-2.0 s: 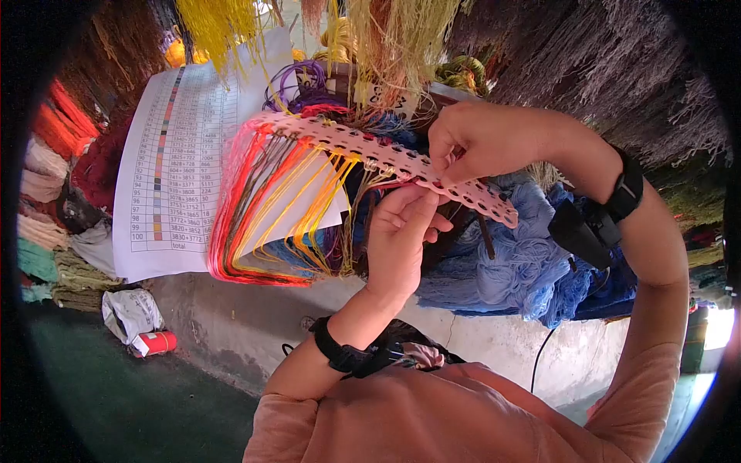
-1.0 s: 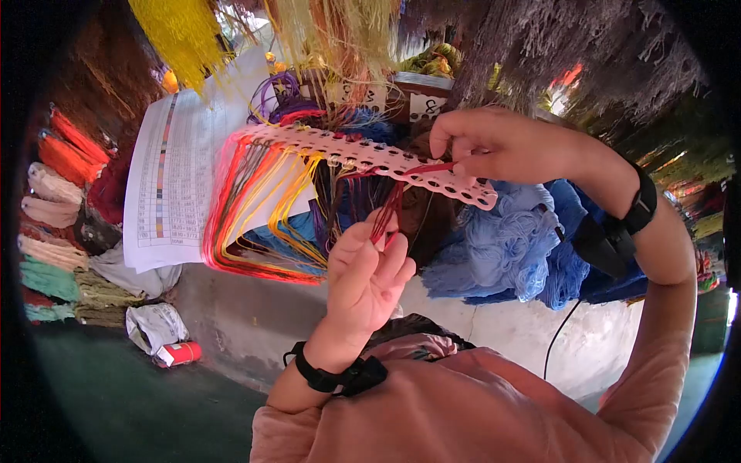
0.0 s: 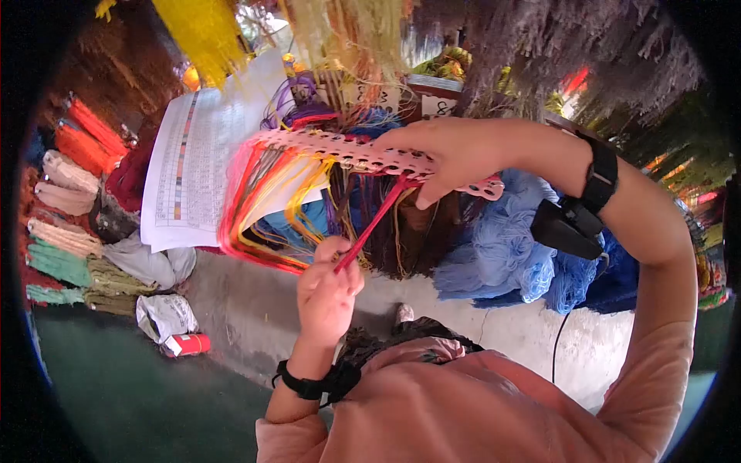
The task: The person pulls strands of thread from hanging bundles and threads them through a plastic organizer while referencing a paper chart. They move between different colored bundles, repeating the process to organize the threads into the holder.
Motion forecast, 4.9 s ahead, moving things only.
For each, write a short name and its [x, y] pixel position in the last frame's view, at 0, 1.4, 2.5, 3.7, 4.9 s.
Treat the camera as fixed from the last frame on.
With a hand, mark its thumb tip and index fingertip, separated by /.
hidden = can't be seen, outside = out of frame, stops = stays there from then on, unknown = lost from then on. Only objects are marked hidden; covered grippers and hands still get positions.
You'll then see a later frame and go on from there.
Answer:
pink plastic thread organizer: [376, 156] [346, 145] hidden hidden hidden
dark maroon thread bundle: hidden hidden [169, 178] [160, 196] [164, 198]
left hand: [328, 274]/[338, 270] [261, 343]/[268, 340] [176, 239]/[178, 234] [157, 240]/[161, 236] [154, 242]/[155, 237]
right hand: [428, 201]/[381, 148] [442, 190]/[405, 131] [165, 195]/[178, 175] [158, 196]/[159, 192] [164, 190]/[163, 188]

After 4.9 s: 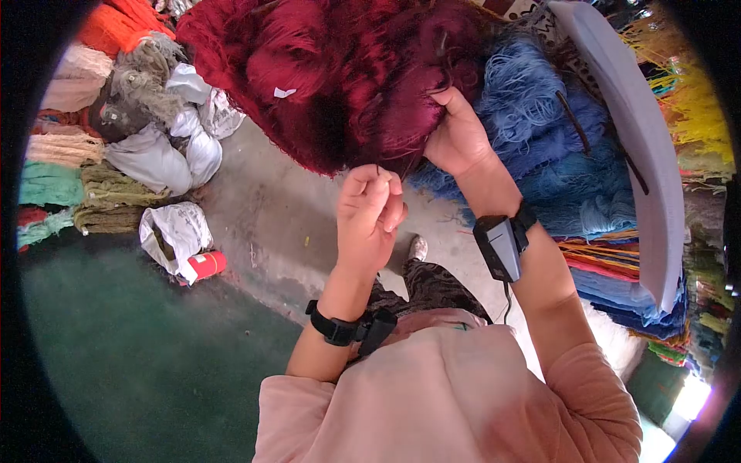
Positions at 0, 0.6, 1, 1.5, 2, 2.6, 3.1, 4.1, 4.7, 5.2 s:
dark maroon thread bundle: [411, 98] [416, 99] [415, 97] [414, 96] [414, 94] [412, 95] [413, 95] [405, 106] [399, 110] [409, 114]
long maroon thread strands: [389, 164] [405, 176] [392, 163] [394, 155] [393, 150] [394, 152] [395, 147] [381, 198] [283, 275] [261, 267]
left hand: [379, 185]/[381, 174] [402, 191]/[399, 160] [408, 166]/[398, 152] [410, 152]/[403, 149] [405, 146]/[402, 149] [406, 155]/[402, 152] [406, 148]/[403, 152] [355, 202]/[366, 210] [237, 308]/[251, 317] [233, 298]/[250, 305]
right hand: [434, 88]/[407, 76] [436, 87]/[406, 77] [436, 88]/[407, 75] [434, 88]/[404, 74] [433, 88]/[405, 74] [432, 86]/[407, 76] [433, 88]/[406, 77] [389, 93]/[400, 83] [398, 81]/[411, 82] [317, 298]/[295, 284]

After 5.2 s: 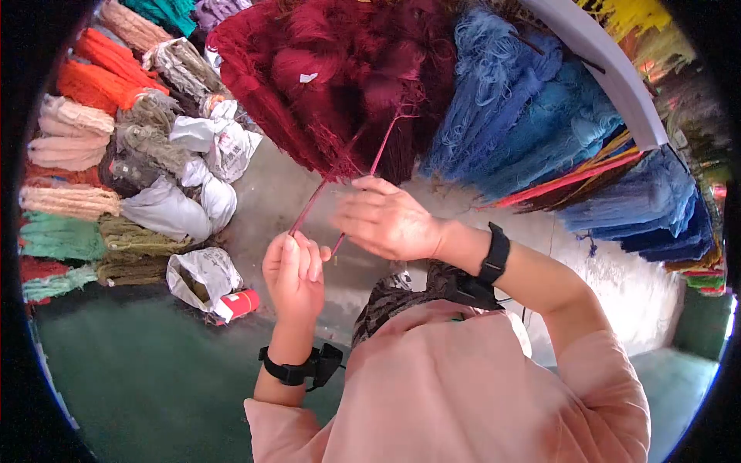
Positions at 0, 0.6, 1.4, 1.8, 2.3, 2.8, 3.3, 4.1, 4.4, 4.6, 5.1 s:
long maroon thread strands: [310, 208] [329, 217] [345, 231] [217, 275] [145, 281] [153, 309] [119, 217] hidden hidden hidden [166, 262]
left hand: [285, 240]/[304, 245] [330, 220]/[340, 225] [327, 240]/[318, 262] [177, 325]/[175, 343] [109, 348]/[121, 358] [113, 382]/[124, 387] unknown
right hand: [366, 239]/[344, 222] [453, 284]/[451, 283] [410, 105]/[391, 84] [392, 66]/[372, 48] [377, 67]/[361, 46] [382, 42]/[370, 35] [381, 38]/[368, 28] [391, 50]/[384, 42] [383, 73]/[373, 40] [367, 95]/[355, 61] [135, 233]/[144, 210]

